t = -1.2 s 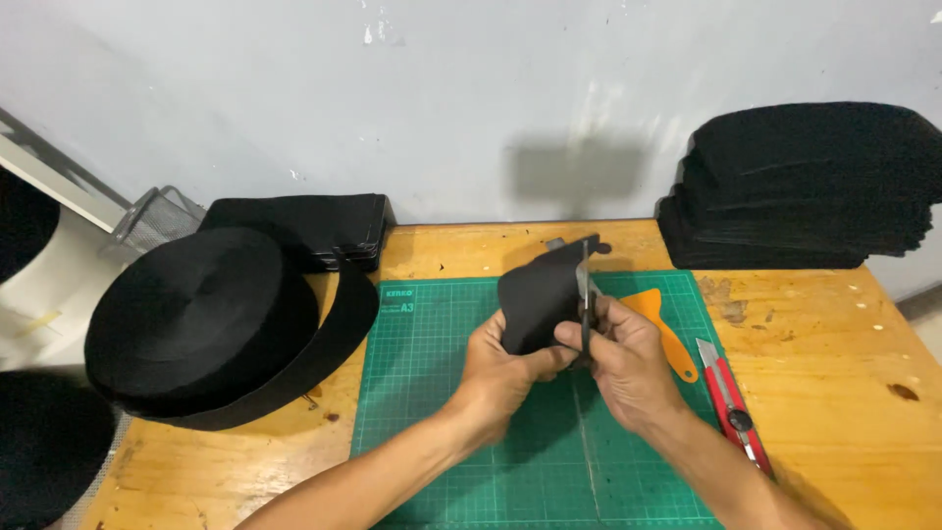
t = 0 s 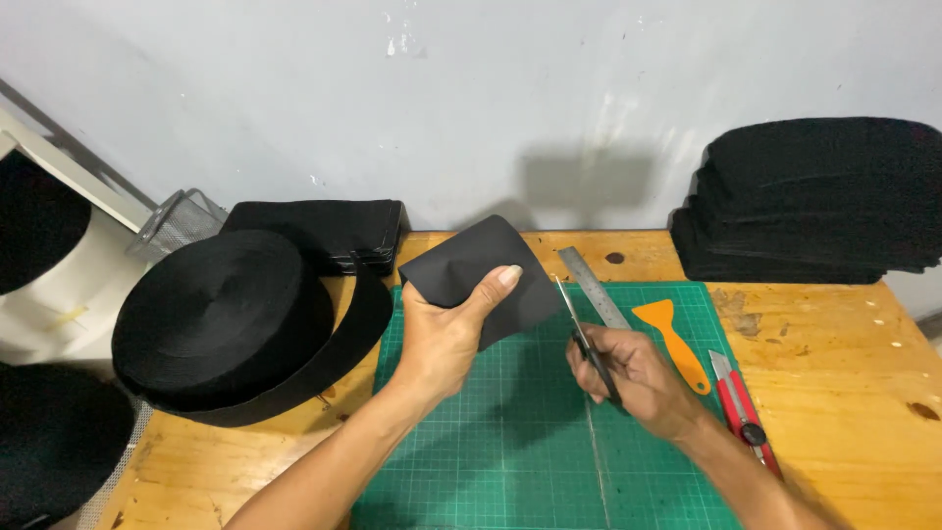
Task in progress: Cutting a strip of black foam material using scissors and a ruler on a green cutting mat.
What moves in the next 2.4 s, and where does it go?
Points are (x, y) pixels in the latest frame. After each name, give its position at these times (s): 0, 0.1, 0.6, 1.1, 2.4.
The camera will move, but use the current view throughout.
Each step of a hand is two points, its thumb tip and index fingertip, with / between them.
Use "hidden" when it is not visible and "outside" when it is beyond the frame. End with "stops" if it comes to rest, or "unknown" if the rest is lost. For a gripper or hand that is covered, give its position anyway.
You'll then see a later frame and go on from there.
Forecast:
black foam piece: (483, 277) (484, 279) (482, 277) (492, 282) (514, 302)
black-handled scissors: (581, 337) (581, 337) (577, 341) (576, 341) (598, 310)
left hand: (514, 272)/(502, 271) (515, 272)/(503, 277) (513, 271)/(501, 277) (521, 278)/(511, 275) (544, 305)/(527, 276)
right hand: (577, 372)/(589, 388) (577, 377)/(588, 388) (576, 366)/(577, 381) (568, 370)/(580, 382) (573, 314)/(572, 335)

